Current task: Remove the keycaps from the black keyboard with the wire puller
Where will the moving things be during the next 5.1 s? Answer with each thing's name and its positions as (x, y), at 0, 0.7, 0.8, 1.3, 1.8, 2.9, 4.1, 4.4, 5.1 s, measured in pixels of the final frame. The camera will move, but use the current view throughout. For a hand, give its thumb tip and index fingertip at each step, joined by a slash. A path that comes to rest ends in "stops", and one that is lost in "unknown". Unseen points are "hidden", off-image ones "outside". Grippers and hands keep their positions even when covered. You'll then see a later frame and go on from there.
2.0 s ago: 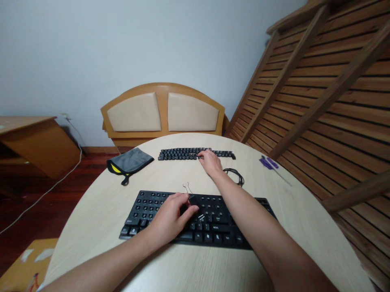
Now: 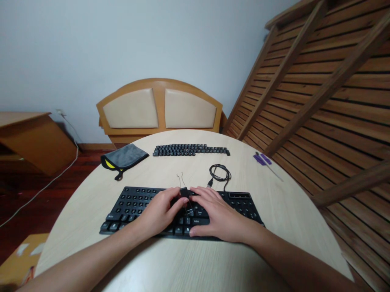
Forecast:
wire keycap puller with black handle: (185, 193) (188, 201) (188, 200) (186, 196) (187, 197) (183, 191) (182, 192) (182, 192) (184, 195)
small black keycap: hidden hidden hidden (191, 210) (191, 210) (199, 149) (198, 152) stops
left hand: (187, 199)/(185, 206) (190, 208)/(191, 211) (189, 206)/(191, 209) (188, 200)/(188, 207) stops
right hand: (190, 237)/(187, 200) (192, 227)/(193, 212) (192, 221)/(192, 211) (191, 217)/(192, 212) (190, 217)/(192, 210) (200, 150)/(199, 147) (199, 155)/(197, 152) (200, 155)/(199, 148) (204, 248)/(193, 198)

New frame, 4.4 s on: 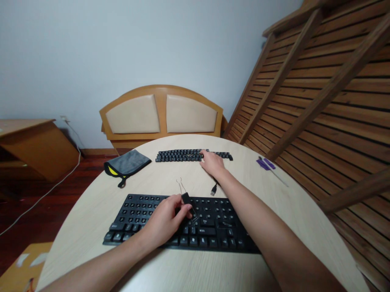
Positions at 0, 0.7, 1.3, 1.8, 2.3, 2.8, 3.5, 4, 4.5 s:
black keyboard: (191, 223) (190, 224) (183, 224) stops
wire keycap puller with black handle: (186, 200) (188, 202) (189, 204) (181, 204) (176, 212) (177, 209) (182, 213) (184, 208) (180, 204)
wide black keycap: (207, 221) (206, 221) (198, 222) stops
left hand: (191, 205)/(190, 213) (191, 207)/(187, 214) (190, 209)/(183, 218) (188, 209)/(185, 216) (183, 214)/(183, 223) (184, 213)/(185, 214) (196, 216)/(191, 220) (192, 209)/(193, 216) (188, 202)/(189, 210)
right hand: (203, 161)/(201, 153) (210, 259)/(197, 205) (197, 258)/(192, 214) (198, 257)/(192, 217) (198, 248)/(192, 217) (198, 234)/(191, 219) (198, 228)/(196, 223) stops

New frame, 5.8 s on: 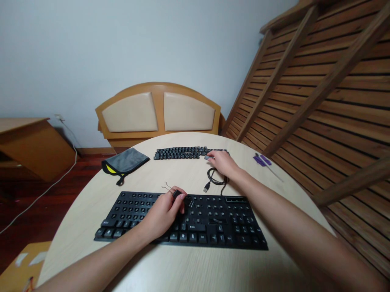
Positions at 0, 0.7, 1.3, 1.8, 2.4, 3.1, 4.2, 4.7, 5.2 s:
black keyboard: (181, 220) (181, 220) (181, 220) (180, 221) (166, 222) (152, 225) (149, 224) stops
wire keycap puller with black handle: (177, 195) (178, 195) (178, 195) (180, 197) (183, 202) (187, 209) (188, 210) (186, 203) (187, 204)
small black keycap: hidden hidden hidden hidden hidden hidden (204, 224) (215, 188) (220, 156)
left hand: (184, 194)/(186, 198) (185, 194)/(187, 199) (185, 193)/(187, 198) (187, 196)/(188, 204) (192, 201)/(192, 210) (194, 211)/(197, 216) (196, 210)/(196, 226) (192, 202)/(195, 204) (193, 203)/(197, 209)
right hand: (209, 159)/(206, 158) (206, 157)/(203, 156) (207, 164)/(206, 156) (219, 254)/(205, 195) (217, 255)/(201, 197) (206, 242)/(198, 218) (203, 231)/(203, 226) (215, 191)/(214, 189) (220, 160)/(221, 158)

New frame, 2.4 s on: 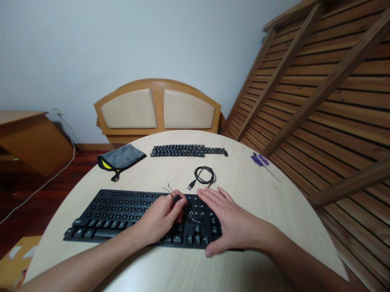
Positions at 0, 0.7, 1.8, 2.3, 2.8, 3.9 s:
black keyboard: (158, 219) (144, 222) stops
wire keycap puller with black handle: (177, 200) (181, 206) (182, 207) (180, 201) stops
small black keycap: hidden hidden (198, 222) (210, 186) (217, 155) (216, 155)
left hand: (186, 198)/(186, 208) (188, 209)/(190, 214) (190, 208)/(189, 224) (186, 200)/(189, 202) (187, 201)/(192, 207) (187, 201)/(192, 206)
right hand: (210, 253)/(196, 195) (198, 240)/(191, 216) (197, 229)/(197, 224) (210, 189)/(210, 187) (218, 159)/(218, 157) (218, 163)/(220, 153)

